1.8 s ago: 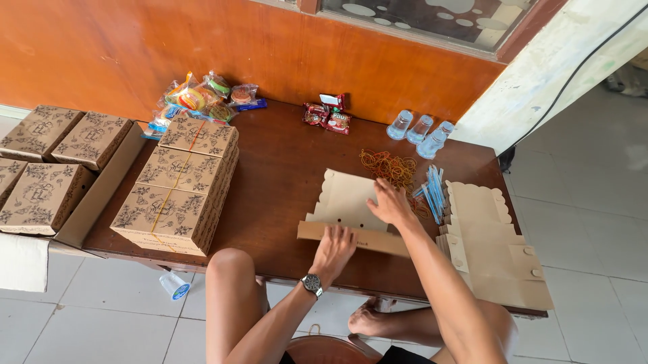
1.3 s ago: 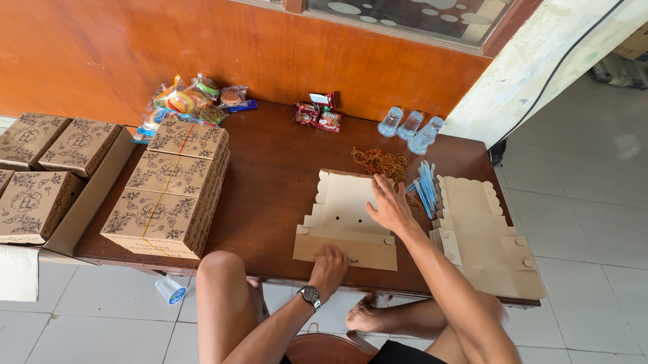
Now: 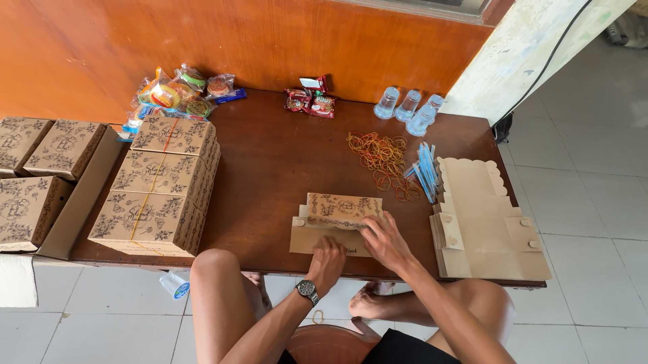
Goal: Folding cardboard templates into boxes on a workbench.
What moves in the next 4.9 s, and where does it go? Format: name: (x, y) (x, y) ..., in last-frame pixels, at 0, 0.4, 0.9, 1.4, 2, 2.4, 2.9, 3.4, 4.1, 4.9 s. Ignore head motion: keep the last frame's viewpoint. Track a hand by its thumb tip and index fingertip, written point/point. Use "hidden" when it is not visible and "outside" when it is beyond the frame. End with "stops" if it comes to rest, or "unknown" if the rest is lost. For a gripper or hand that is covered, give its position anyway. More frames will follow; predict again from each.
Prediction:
left hand: (335, 257)/(335, 245) (335, 258)/(337, 245) (334, 256)/(335, 248) (342, 226)/(348, 207) (344, 217)/(332, 196) (335, 223)/(333, 196) (335, 230)/(332, 198) (342, 222)/(332, 196) (343, 215)/(332, 195) (360, 212)/(351, 194)
right hand: (366, 237)/(364, 234) (367, 231)/(361, 228) (364, 235)/(356, 228) (357, 233)/(357, 231) (357, 235)/(353, 227) (332, 221)/(336, 209) (314, 211)/(324, 190) (334, 205)/(342, 190) (354, 209)/(364, 189) (357, 213)/(367, 188)

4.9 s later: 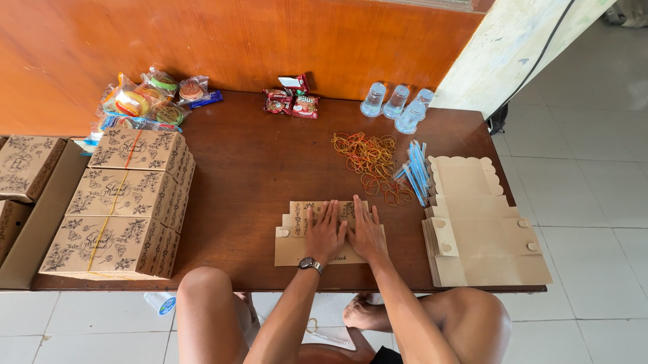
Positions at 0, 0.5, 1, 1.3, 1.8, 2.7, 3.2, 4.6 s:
brown cardboard box template: (330, 234) (331, 232) (329, 232) (328, 230) (325, 232) (318, 220) (314, 210) (310, 215)
left hand: (347, 222)/(338, 202) (319, 219)/(309, 201) (317, 235)/(310, 214) (334, 284)/(329, 256) (331, 285)/(328, 267) (325, 258)/(325, 246) (319, 252)/(321, 238) (323, 269)/(324, 257)
right hand: (344, 222)/(354, 195) (340, 220)/(353, 196) (342, 217)/(349, 198) (337, 225)/(336, 218) (323, 238)/(323, 224) (342, 216)/(350, 204) (376, 250)/(386, 236) (367, 255)/(365, 249)

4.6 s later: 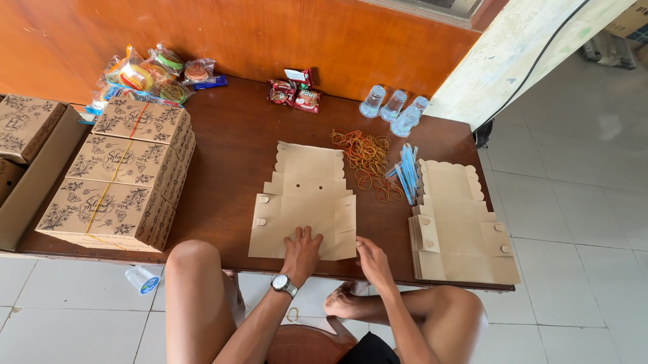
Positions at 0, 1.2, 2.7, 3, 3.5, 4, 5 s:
right hand: (359, 243)/(357, 238) (327, 259)/(328, 247) (339, 253)/(336, 237) (339, 261)/(336, 248) (340, 264)/(337, 263) (361, 229)/(358, 227) (333, 240)/(329, 231)

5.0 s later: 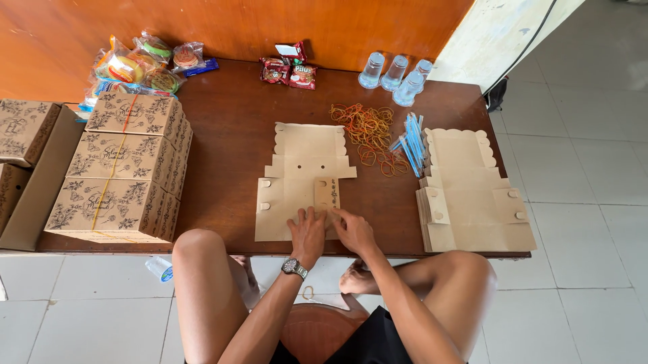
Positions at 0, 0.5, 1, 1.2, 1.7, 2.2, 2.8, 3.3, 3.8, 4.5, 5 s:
right hand: (337, 220)/(333, 211) (334, 203)/(339, 182) (335, 207)/(339, 185) (336, 215)/(337, 193) (345, 236)/(341, 219) (345, 255)/(341, 241) (356, 201)/(359, 196) (345, 188)/(343, 180) (338, 182)/(337, 177) (337, 182)/(338, 165) (339, 186)/(338, 173)

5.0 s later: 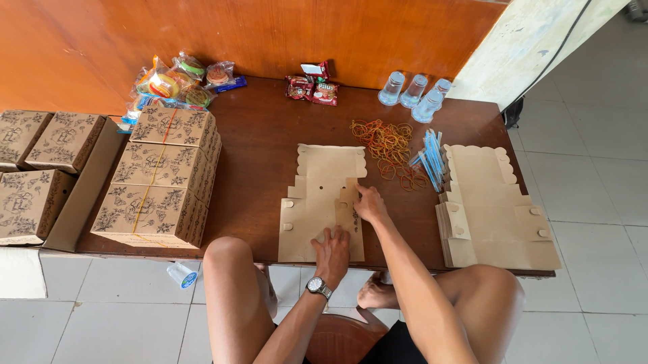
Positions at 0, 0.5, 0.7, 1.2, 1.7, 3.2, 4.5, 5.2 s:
brown cardboard box template: (326, 203) (325, 203) (326, 204) (325, 202) (315, 194) (307, 196) stops
left hand: (340, 245)/(345, 237) (339, 246)/(345, 239) (340, 248)/(344, 240) (341, 251)/(342, 241) (307, 238)/(313, 220) (334, 243)/(330, 227) (330, 230)/(333, 223) (345, 227)/(333, 224)
right hand: (358, 199)/(357, 186) (360, 211)/(358, 198) (359, 214)/(358, 200) (363, 249)/(359, 244) (375, 243)/(375, 238) (367, 243)/(364, 229) (371, 223)/(375, 224) (365, 225)/(372, 222)

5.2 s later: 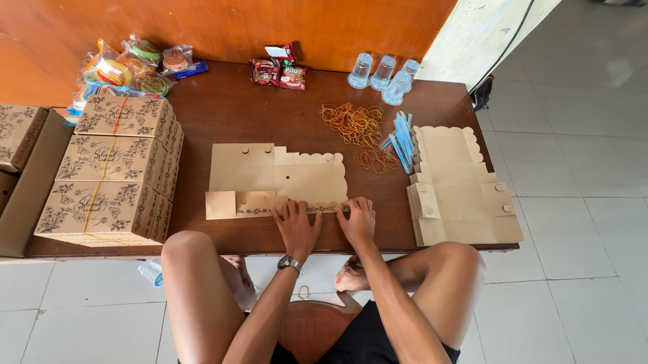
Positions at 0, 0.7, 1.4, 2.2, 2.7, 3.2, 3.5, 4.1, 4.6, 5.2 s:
brown cardboard box template: (277, 181) (277, 181) (279, 181) (280, 181) (293, 175) (300, 178) stops
left hand: (318, 214)/(306, 211) (313, 212)/(304, 210) (308, 211)/(305, 209) (311, 212)/(306, 211) (308, 217)/(309, 212) (307, 217)/(304, 213) (303, 216)/(301, 209) (319, 214)/(318, 202) (320, 227)/(320, 209) (320, 226)/(320, 207)
right hand: (339, 210)/(345, 208) (322, 213)/(343, 208) (344, 207)/(345, 206) (350, 210)/(349, 206) (358, 205)/(355, 199) (361, 202)/(365, 196) (353, 208)/(352, 205) (327, 228)/(325, 220) (324, 229)/(327, 216) (326, 208)/(320, 192)

